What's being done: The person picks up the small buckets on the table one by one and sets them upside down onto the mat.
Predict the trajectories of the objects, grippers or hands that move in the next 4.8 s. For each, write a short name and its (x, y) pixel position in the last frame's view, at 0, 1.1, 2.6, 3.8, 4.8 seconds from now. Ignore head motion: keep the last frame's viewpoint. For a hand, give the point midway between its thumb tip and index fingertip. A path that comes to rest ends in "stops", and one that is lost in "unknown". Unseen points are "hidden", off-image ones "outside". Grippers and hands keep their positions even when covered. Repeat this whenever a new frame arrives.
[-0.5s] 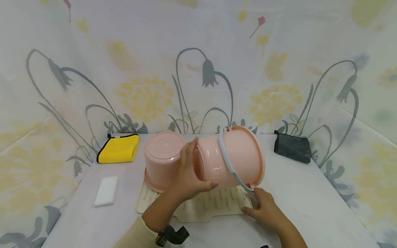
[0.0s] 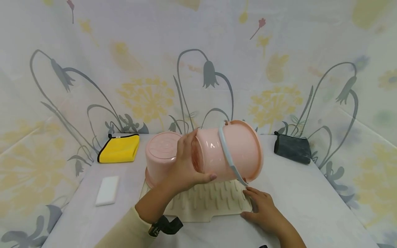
pink bucket with pale blue handle: (228, 152) (222, 143) (223, 157) (224, 160) (224, 161)
left hand: (209, 151) (210, 136) (230, 141) (243, 147) (241, 144)

